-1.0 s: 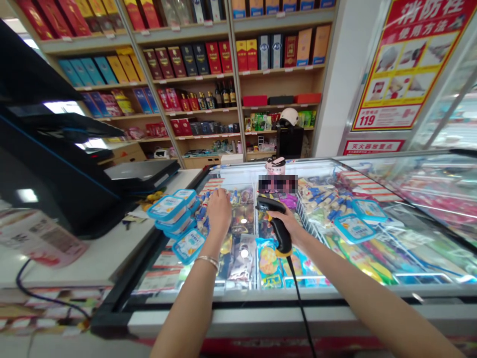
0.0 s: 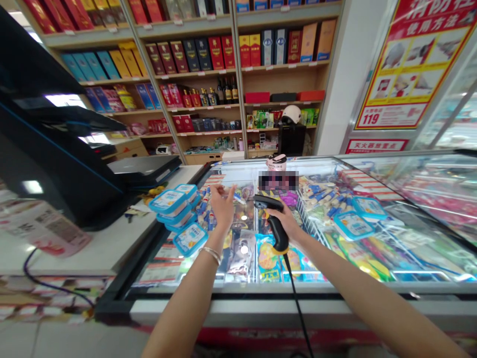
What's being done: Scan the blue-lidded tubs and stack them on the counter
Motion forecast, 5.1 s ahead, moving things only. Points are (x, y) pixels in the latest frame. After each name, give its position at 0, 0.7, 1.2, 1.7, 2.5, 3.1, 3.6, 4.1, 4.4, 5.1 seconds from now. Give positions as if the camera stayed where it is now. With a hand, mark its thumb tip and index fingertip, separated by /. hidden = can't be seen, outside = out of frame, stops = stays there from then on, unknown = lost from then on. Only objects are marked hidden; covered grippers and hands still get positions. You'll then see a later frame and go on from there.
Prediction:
black and yellow barcode scanner: (274, 219) (274, 221) (281, 212) (332, 209) (413, 205) (403, 185) (290, 207) (290, 213) (289, 214) (289, 217)
blue and white snack stick: (236, 197) (232, 198) (228, 195) (292, 182) (335, 191) hidden hidden hidden hidden hidden
left hand: (235, 185)/(224, 188) (233, 186)/(224, 189) (231, 189)/(226, 186) (297, 181)/(296, 179) (337, 194)/(337, 188) (252, 179)/(250, 174) (228, 194)/(226, 192) unknown
right hand: (267, 210)/(271, 205) (265, 213)/(270, 207) (276, 203)/(278, 197) unknown

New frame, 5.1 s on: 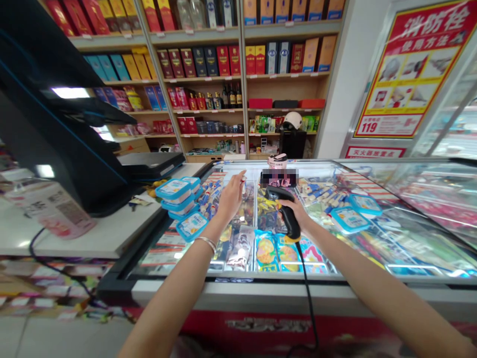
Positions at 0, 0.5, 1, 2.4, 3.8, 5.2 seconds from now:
black and yellow barcode scanner: (288, 210) (352, 178) (419, 206) (292, 197) (288, 208) (404, 198)
blue and white snack stick: (244, 183) (247, 178) (330, 190) hidden hidden hidden
left hand: (242, 184)/(246, 172) (246, 185)/(246, 184) (334, 192)/(327, 191) (218, 194)/(217, 192) unknown
right hand: (279, 201)/(279, 196) (353, 169)/(347, 171) (418, 199)/(417, 199) (287, 187)/(289, 187) (281, 199)/(285, 194) (402, 188)/(398, 188)

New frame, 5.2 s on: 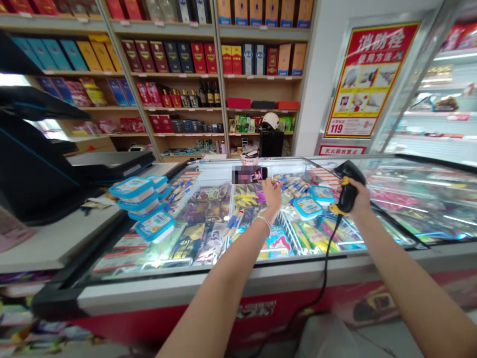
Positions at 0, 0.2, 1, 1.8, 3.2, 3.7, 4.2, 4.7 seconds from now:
black and yellow barcode scanner: (348, 186) (342, 185) (316, 182) (257, 201) (252, 206) (252, 207) (269, 181) (352, 186)
blue and white snack stick: hidden hidden hidden (199, 200) (211, 195) (215, 195) (221, 193) (276, 181)
blue and white snack stick: (236, 223) (236, 223) (206, 227) hidden hidden hidden (201, 213) (201, 213)
left hand: (281, 183)/(277, 184) (283, 184)/(279, 184) (232, 215)/(228, 212) (190, 202)/(195, 202) (211, 187)/(207, 193) (212, 186)/(208, 195) (222, 190)/(218, 192) (278, 182)/(276, 182)

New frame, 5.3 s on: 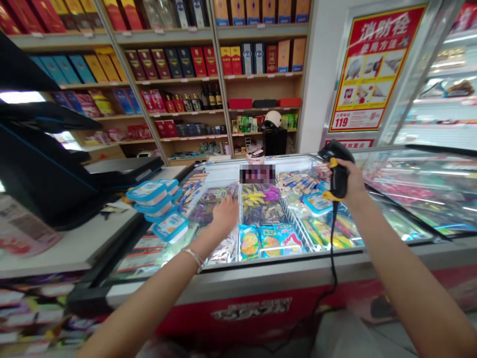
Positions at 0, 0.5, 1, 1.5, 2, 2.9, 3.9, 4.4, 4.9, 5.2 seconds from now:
black and yellow barcode scanner: (338, 169) (264, 190) (258, 205) (258, 205) (257, 204) (378, 179) (286, 176) (275, 199) stops
blue and white snack stick: (222, 205) (221, 184) (217, 187) (217, 186) (217, 187) (286, 177) hidden hidden hidden hidden
blue and white snack stick: hidden hidden hidden hidden hidden hidden hidden (236, 178) (220, 187) (224, 187)
left hand: (235, 206)/(236, 208) (215, 178)/(213, 184) (220, 181)/(216, 187) (219, 181)/(216, 187) (222, 183)/(218, 184) (289, 176)/(285, 176) (233, 181)/(230, 177) (233, 182)/(231, 184) (214, 182)/(214, 180) (224, 181)/(220, 179)
right hand: (337, 161)/(333, 163) (258, 183)/(264, 180) (248, 198)/(254, 193) (249, 196)/(254, 192) (248, 195)/(254, 190) (382, 176)/(381, 174) (284, 167)/(284, 168) (267, 190)/(268, 189) (266, 193)/(268, 191) (267, 193)/(266, 194)

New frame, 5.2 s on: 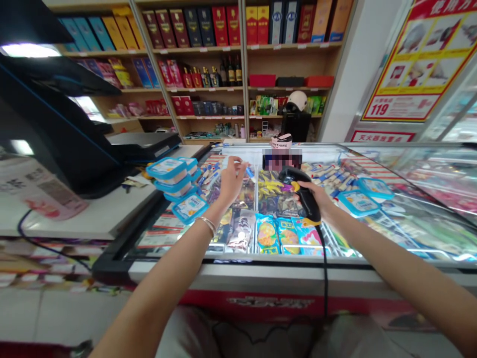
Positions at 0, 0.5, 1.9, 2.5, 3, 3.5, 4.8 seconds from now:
black and yellow barcode scanner: (305, 193) (303, 197) (427, 168) (422, 178) (432, 151) (304, 175) (296, 190)
blue and white snack stick: (247, 170) (242, 169) (319, 164) (337, 174) hidden hidden hidden
left hand: (248, 163)/(244, 161) (249, 163)/(240, 169) (323, 163)/(320, 162) (341, 173)/(334, 171) (295, 143)/(293, 145) (223, 177)/(221, 174) (257, 166)/(252, 163)
right hand: (298, 183)/(295, 183) (293, 186)/(293, 184) (433, 159)/(431, 158) (428, 171)/(423, 172) (439, 140)/(434, 144) (299, 164)/(299, 167) (290, 179)/(291, 175)

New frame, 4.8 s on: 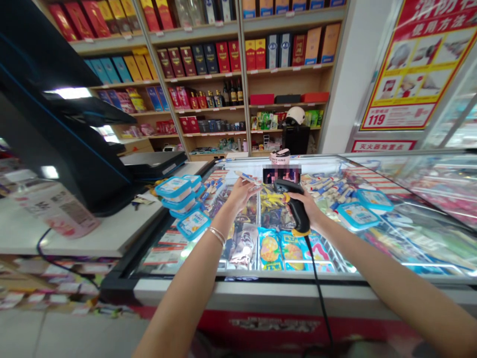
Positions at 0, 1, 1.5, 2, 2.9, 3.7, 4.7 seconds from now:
black and yellow barcode scanner: (296, 204) (297, 204) (339, 178) (424, 192) (401, 159) (282, 211) (286, 212)
blue-lidded tub: (174, 189) (174, 189) (174, 189) (174, 189) (174, 189) (182, 174) (228, 187)
blue and white snack stick: (251, 180) (259, 179) (275, 177) (329, 176) hidden hidden hidden
left hand: (258, 182)/(252, 179) (258, 185)/(263, 175) (274, 183)/(275, 175) (327, 179)/(326, 180) (256, 149)/(259, 148) (187, 172)/(184, 165) (228, 179)/(233, 169)
right hand: (289, 194)/(290, 189) (289, 194)/(293, 190) (335, 168)/(334, 165) (423, 185)/(419, 185) (407, 148)/(400, 151) (274, 199)/(275, 196) (274, 203)/(280, 190)

